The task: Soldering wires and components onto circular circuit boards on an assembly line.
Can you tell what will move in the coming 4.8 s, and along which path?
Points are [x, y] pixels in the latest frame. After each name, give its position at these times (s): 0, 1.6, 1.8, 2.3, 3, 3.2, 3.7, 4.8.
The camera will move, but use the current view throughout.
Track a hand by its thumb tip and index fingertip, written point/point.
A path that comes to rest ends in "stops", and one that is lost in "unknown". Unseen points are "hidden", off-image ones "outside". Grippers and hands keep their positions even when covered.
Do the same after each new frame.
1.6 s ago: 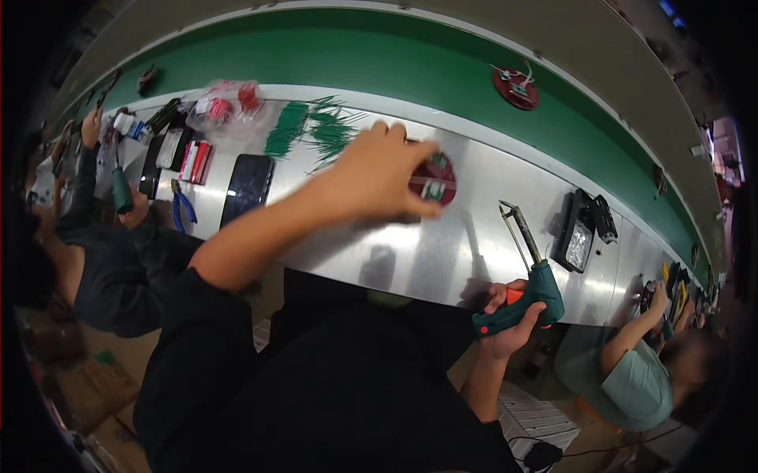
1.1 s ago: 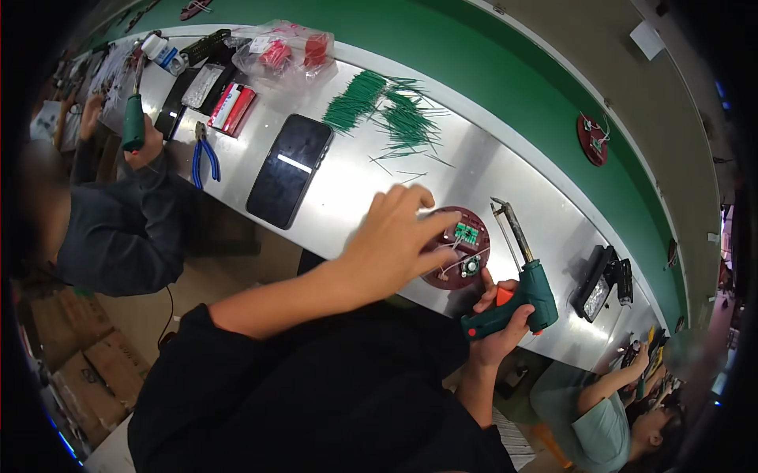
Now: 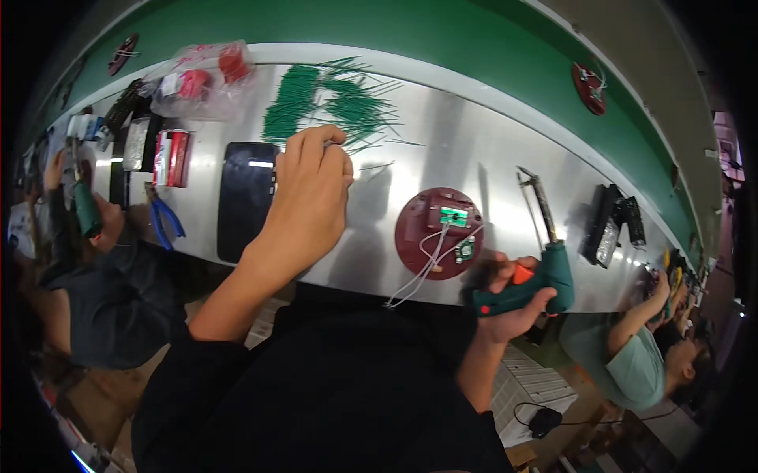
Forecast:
green soldering gun: [550, 270] [495, 308] [492, 308] [495, 308] [498, 305] [497, 306] [511, 306] [516, 305]
left hand: [342, 179]/[345, 174] [433, 217]/[452, 188] [432, 216]/[452, 188] stops
right hand: [555, 293]/[521, 259] [485, 332]/[468, 304] [475, 328]/[466, 304] [478, 327]/[469, 305] [481, 325]/[469, 304] [474, 325]/[469, 304] [495, 331]/[484, 292] [503, 329]/[490, 287]

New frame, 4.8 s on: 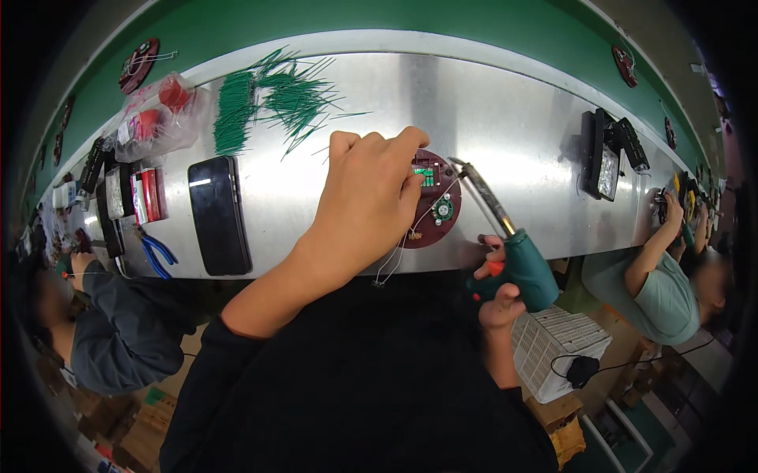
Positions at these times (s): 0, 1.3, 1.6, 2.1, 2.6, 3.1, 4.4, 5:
green soldering gun: [523, 260] [546, 232] [539, 245] [524, 253] [516, 253] [531, 249] [546, 247] [543, 245]
round maroon circuit board base: [417, 197] [423, 201] [426, 204] [432, 207] [438, 209] [444, 210] [499, 213] [602, 35]
round maroon circuit board base: [139, 65] [139, 65] [139, 65] [139, 65] [139, 65] [139, 65] [139, 65] outside
left hand: [411, 173]/[424, 150] [429, 170]/[433, 159] [434, 177]/[426, 175] [431, 183]/[422, 183] [427, 187]/[420, 185] [426, 186]/[420, 185] [437, 137]/[427, 143] outside
right hand: [510, 290]/[493, 244] [547, 259]/[513, 225] [537, 275]/[510, 233] [513, 286]/[497, 246] [504, 280]/[494, 249] [524, 279]/[507, 236] [548, 279]/[516, 237] [544, 274]/[520, 231]

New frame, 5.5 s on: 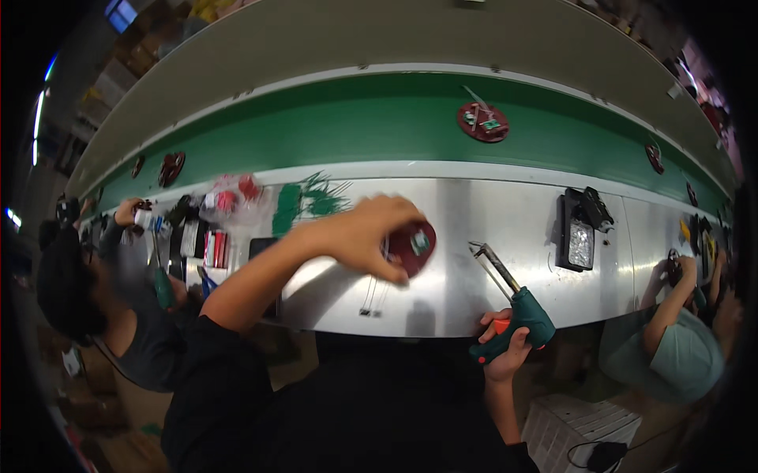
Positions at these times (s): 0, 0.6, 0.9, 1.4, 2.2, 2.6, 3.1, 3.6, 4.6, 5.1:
green soldering gun: [527, 313] [529, 302] [536, 306] [537, 314] [519, 317] [491, 316] [476, 313] [477, 316] [509, 311] [520, 314]
round maroon circuit board base: [407, 247] [403, 275] [403, 275] [403, 275] [403, 275] [403, 275] [403, 275] [403, 275] [407, 285] [410, 288]
short green wire: [348, 246] [348, 246] [348, 246] hidden hidden [393, 256] [403, 263] [403, 263] hidden hidden
left hand: [399, 271]/[423, 215] [327, 274]/[382, 285] [304, 272]/[351, 284] [371, 247]/[357, 249] [350, 232]/[344, 231] [388, 260]/[387, 254] [396, 266]/[396, 260] [394, 265]/[396, 259] [400, 276]/[403, 258] [388, 289]/[381, 280]
right hand: [527, 330]/[499, 314] [529, 324]/[500, 302] [538, 328]/[508, 304] [538, 336]/[512, 310] [518, 339]/[497, 316] [478, 339]/[472, 314] [456, 329]/[461, 316] [454, 334]/[463, 317] [500, 331]/[485, 315] [512, 333]/[494, 317]

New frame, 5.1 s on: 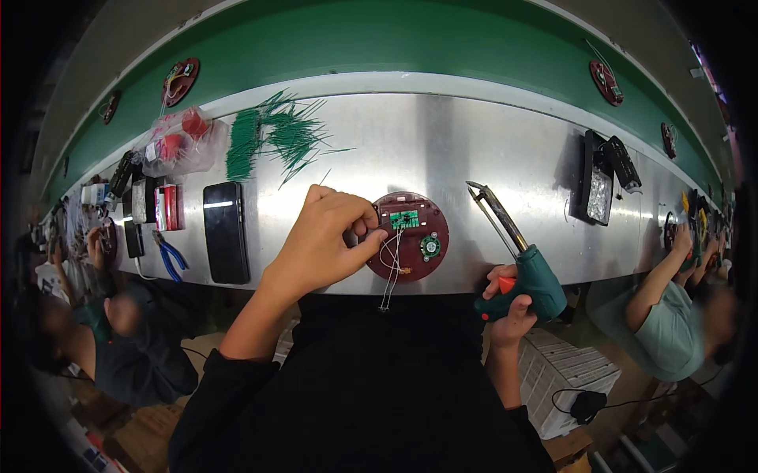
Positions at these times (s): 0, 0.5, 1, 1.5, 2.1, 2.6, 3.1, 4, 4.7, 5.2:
green soldering gun: [534, 276] [536, 279] [544, 280] [537, 281] [533, 279] [526, 287] [508, 286] [523, 283] [504, 281] [516, 280]
left hand: [378, 237]/[370, 227] [416, 208]/[411, 203] [409, 216]/[410, 212] [415, 227]/[417, 221] [415, 232]/[425, 225] [415, 226]/[409, 221] [413, 224]/[404, 222] stops
right hand: [527, 302]/[501, 270] [531, 307]/[502, 274] [540, 309]/[508, 275] [529, 311]/[502, 273] [524, 310]/[501, 273] [514, 316]/[496, 273] [494, 308]/[484, 288] [510, 310]/[494, 276] [485, 314]/[483, 279] [502, 306]/[491, 277]

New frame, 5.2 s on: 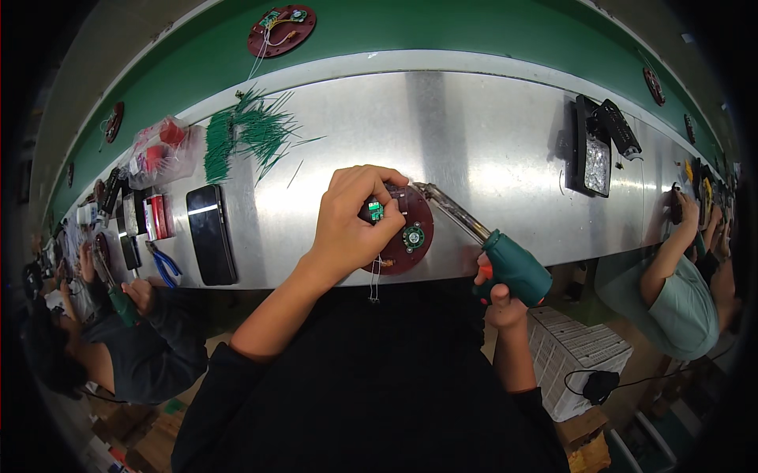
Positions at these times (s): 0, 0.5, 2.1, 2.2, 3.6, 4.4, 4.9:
green soldering gun: [509, 260] [497, 261] [519, 255] [518, 255] [561, 271] [564, 264] [563, 284]
round maroon circuit board base: [393, 229] [392, 231] [372, 241] [374, 242] [621, 56] stops
round maroon circuit board base: [114, 122] [114, 122] [114, 122] [114, 122] [114, 122] [172, 67] [229, 77]
left hand: [390, 205]/[383, 204] [390, 205]/[383, 203] [396, 208]/[389, 205] [390, 208]/[383, 205] [448, 3]/[446, 7] [202, 52]/[164, 63] [297, 103]/[313, 42]
right hand: [494, 290]/[483, 258] [478, 298]/[475, 260] [515, 289]/[493, 248] [513, 287]/[491, 244] [555, 300]/[532, 261] [565, 290]/[533, 253] [561, 313]/[529, 264]

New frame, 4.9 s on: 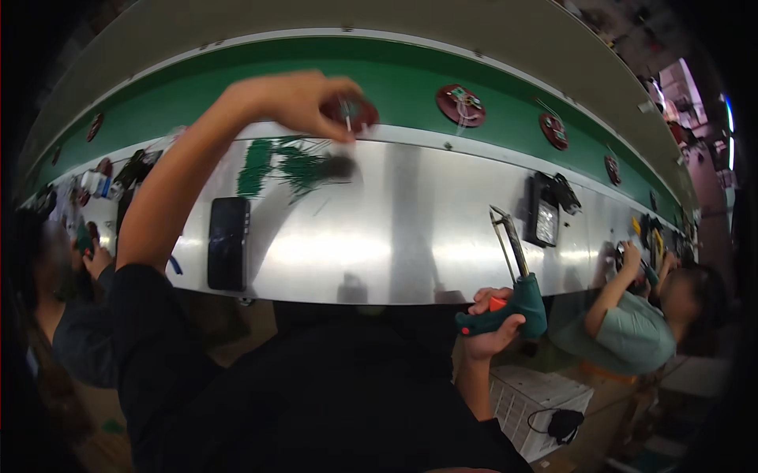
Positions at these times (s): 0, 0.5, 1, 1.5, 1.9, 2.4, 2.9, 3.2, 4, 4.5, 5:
green soldering gun: [525, 302] [523, 301] [474, 271] [466, 263] [479, 276] [472, 302] [475, 301] [475, 299] [473, 299] [498, 291] [499, 290]
round maroon circuit board base: [349, 114] [415, 273] [393, 260] [400, 253] stops
short green wire: [323, 207] [323, 207] [323, 207] [349, 214] [371, 220] [400, 228] [409, 229] [411, 228] [412, 230] hidden hidden
left hand: [349, 149]/[359, 107] [401, 311]/[424, 255] [400, 289]/[374, 239] [333, 218]/[321, 215] [320, 206]/[313, 205] [391, 239]/[391, 229] [402, 243]/[407, 227] [401, 241]/[406, 225] [402, 241]/[406, 228] [402, 241]/[407, 227] [384, 247]/[379, 237]
right hand: [526, 321]/[497, 292] [528, 321]/[494, 295] [481, 285]/[447, 275] [467, 280]/[439, 268] [481, 295]/[449, 281] [463, 317]/[449, 301] [462, 315]/[450, 308] [460, 316]/[452, 303] [455, 314]/[451, 298] [494, 310]/[470, 293] [495, 310]/[472, 292]

